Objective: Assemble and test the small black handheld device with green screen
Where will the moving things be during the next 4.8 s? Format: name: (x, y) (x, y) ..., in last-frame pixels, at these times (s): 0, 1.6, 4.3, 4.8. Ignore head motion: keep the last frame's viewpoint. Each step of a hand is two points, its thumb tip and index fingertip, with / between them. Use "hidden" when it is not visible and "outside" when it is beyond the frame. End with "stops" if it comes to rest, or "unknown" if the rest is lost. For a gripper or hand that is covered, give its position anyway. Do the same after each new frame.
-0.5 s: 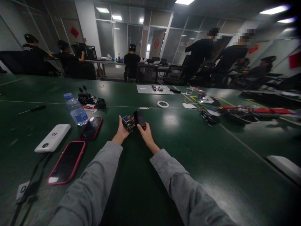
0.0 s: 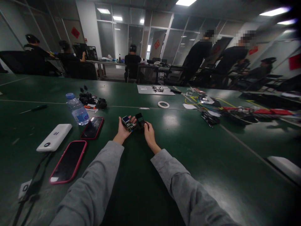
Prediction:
small black device with green screen: (140, 121) (231, 146) hidden (166, 127)
left hand: (121, 117)/(130, 116) (120, 117)/(129, 117) (140, 126)/(145, 124) (131, 119)/(133, 118)
right hand: (146, 124)/(145, 122) (199, 135)/(208, 128) unknown

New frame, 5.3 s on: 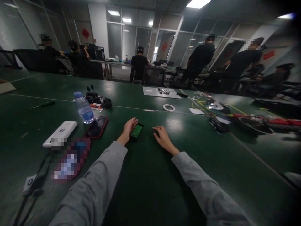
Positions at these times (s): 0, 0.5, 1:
small black device with green screen: (137, 131) (145, 132) (147, 134)
left hand: (134, 120)/(135, 119) (139, 122)/(138, 119) (144, 132)/(143, 123)

